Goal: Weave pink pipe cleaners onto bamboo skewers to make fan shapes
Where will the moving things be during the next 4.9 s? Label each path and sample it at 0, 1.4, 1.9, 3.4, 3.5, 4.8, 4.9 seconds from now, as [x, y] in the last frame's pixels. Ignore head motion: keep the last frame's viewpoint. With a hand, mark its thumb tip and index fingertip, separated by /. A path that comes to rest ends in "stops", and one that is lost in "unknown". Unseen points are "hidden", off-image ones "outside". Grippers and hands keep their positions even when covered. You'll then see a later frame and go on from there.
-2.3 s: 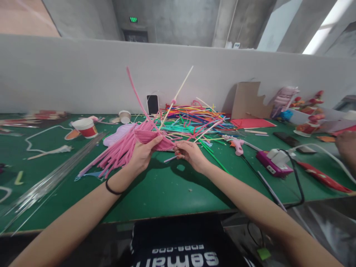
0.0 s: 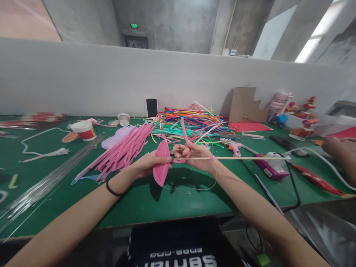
pink pipe-cleaner fan on bamboo skewer: [162, 162] [165, 172] [165, 167] [163, 144] [164, 143] [156, 166] [155, 168]
left hand: [174, 160]/[176, 155] [176, 177]/[176, 170] [173, 178]/[176, 168] [166, 150]/[162, 139] [167, 150]/[163, 140] [169, 165]/[170, 162] [170, 164]/[170, 161]
right hand: [187, 143]/[185, 156] [180, 140]/[177, 144] [185, 136]/[182, 139] [183, 139]/[180, 140] [183, 139]/[180, 141] [164, 142]/[168, 147] [165, 141]/[167, 147]

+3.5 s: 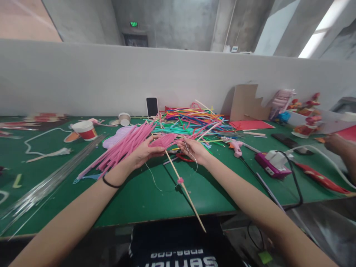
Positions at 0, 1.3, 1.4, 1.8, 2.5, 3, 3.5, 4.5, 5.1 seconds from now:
pink pipe-cleaner fan on bamboo skewer: [164, 142] [156, 165] [156, 167] [156, 167] [154, 166] [154, 167] [153, 166] [158, 158] [157, 159]
left hand: [167, 149]/[163, 139] [169, 164]/[170, 161] [170, 163]/[171, 159] [171, 164]/[170, 161] [170, 149]/[169, 153] [169, 151]/[167, 153] [169, 149]/[167, 151] [170, 159]/[166, 162] [170, 163]/[165, 165]
right hand: [184, 138]/[180, 139] [164, 141]/[168, 146] [165, 140]/[167, 146] [167, 141]/[171, 147] [168, 147]/[169, 146] [169, 147]/[165, 148] [169, 138]/[168, 143] [166, 141]/[174, 147] [166, 141]/[173, 146]

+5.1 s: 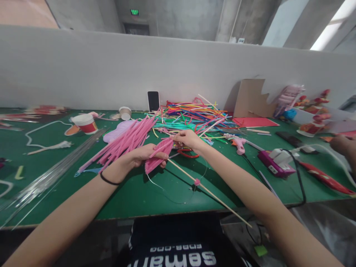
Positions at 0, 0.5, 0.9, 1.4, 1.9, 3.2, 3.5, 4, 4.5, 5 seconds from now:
pink pipe-cleaner fan on bamboo skewer: [159, 154] [159, 155] [160, 155] [145, 129] [151, 134] [155, 136] stops
left hand: [171, 159]/[167, 161] [170, 154]/[169, 162] [171, 158]/[168, 159] [151, 126]/[153, 128] [163, 134]/[159, 132] [173, 146]/[170, 147] [174, 147]/[170, 148] [170, 141]/[167, 141] [171, 142]/[168, 143] [166, 137]/[162, 136]
right hand: [167, 137]/[175, 142] [169, 136]/[175, 141] [169, 135]/[175, 141] [202, 112]/[200, 122] [171, 141]/[171, 144] [173, 148]/[175, 151] [173, 149]/[176, 152] [173, 148]/[176, 149] stops

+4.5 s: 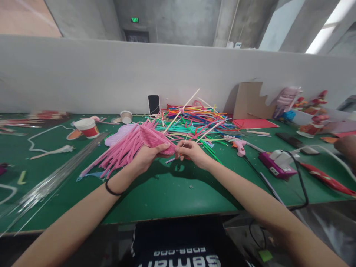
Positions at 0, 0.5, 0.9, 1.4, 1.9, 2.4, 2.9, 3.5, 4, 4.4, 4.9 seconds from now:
left hand: [172, 145]/[169, 145] [168, 140]/[163, 139] [169, 143]/[165, 141] [170, 143]/[165, 143] [167, 139]/[163, 137] [168, 141]/[163, 140] [169, 143]/[164, 141] [166, 142]/[162, 142] [167, 139]/[163, 135] [167, 140]/[165, 139] [164, 138]/[163, 137]
right hand: [174, 149]/[177, 152] [172, 151]/[175, 154] [174, 147]/[176, 151] [172, 148]/[176, 153] [172, 150]/[173, 153] [175, 143]/[178, 156] [173, 154]/[168, 148] [172, 154]/[171, 154] [176, 147]/[179, 146] [180, 137]/[177, 137] [185, 136]/[183, 127]

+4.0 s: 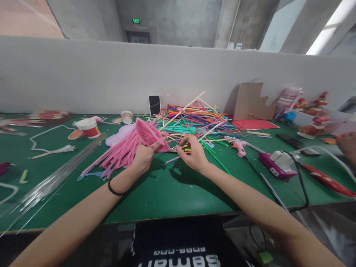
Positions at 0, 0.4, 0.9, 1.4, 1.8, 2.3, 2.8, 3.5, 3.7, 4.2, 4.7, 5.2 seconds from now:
pink pipe-cleaner fan on bamboo skewer: [152, 136] [155, 138] [158, 144] [158, 146] [160, 147] [160, 147] [151, 143] [155, 151] [154, 150] [157, 154] stops
scissors with red and yellow handles: [185, 151] [185, 151] [185, 151] [185, 151] [185, 151] [185, 151] [185, 151] [186, 149] [192, 133] [205, 130] [204, 134] [204, 132]
left hand: [168, 139]/[164, 135] [168, 141]/[165, 140] [165, 139]/[163, 138] [165, 140]/[160, 140] [168, 141]/[164, 142] [166, 139]/[165, 140] [156, 136]/[157, 137] [167, 144]/[166, 146] [166, 143]/[165, 146] [168, 146]/[167, 150] stops
right hand: [177, 147]/[180, 147] [180, 138]/[177, 137] [185, 136]/[183, 127] [184, 137]/[179, 134] [185, 136]/[182, 132] [185, 137]/[182, 131] [185, 166]/[170, 139] [187, 150]/[190, 149] [193, 136]/[195, 137] [195, 131]/[198, 132] [199, 126]/[198, 132] [196, 131]/[195, 135]

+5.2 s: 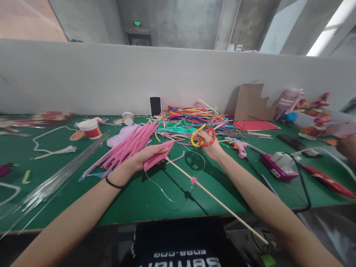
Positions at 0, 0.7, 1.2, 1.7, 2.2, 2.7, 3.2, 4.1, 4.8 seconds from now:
pink pipe-cleaner fan on bamboo skewer: [158, 156] [157, 156] [153, 158] [155, 160] [155, 160] [154, 159] [154, 160] [153, 164] [153, 165]
scissors with red and yellow handles: [205, 133] [195, 138] [191, 142] [190, 142] [190, 142] [188, 144] [189, 145] hidden hidden
left hand: [170, 149]/[168, 152] [167, 145]/[169, 147] [165, 145]/[166, 143] [168, 147]/[169, 143] [167, 148]/[168, 144] [167, 147]/[168, 146] [168, 149]/[167, 149] [169, 152]/[169, 152] [170, 153]/[169, 153]
right hand: [197, 132]/[196, 135] [189, 141]/[196, 138] [195, 146]/[194, 140] [192, 146]/[192, 140] [189, 146]/[191, 139] [188, 147]/[191, 140] [188, 146]/[192, 145] [165, 145]/[169, 150] [165, 147]/[168, 151]

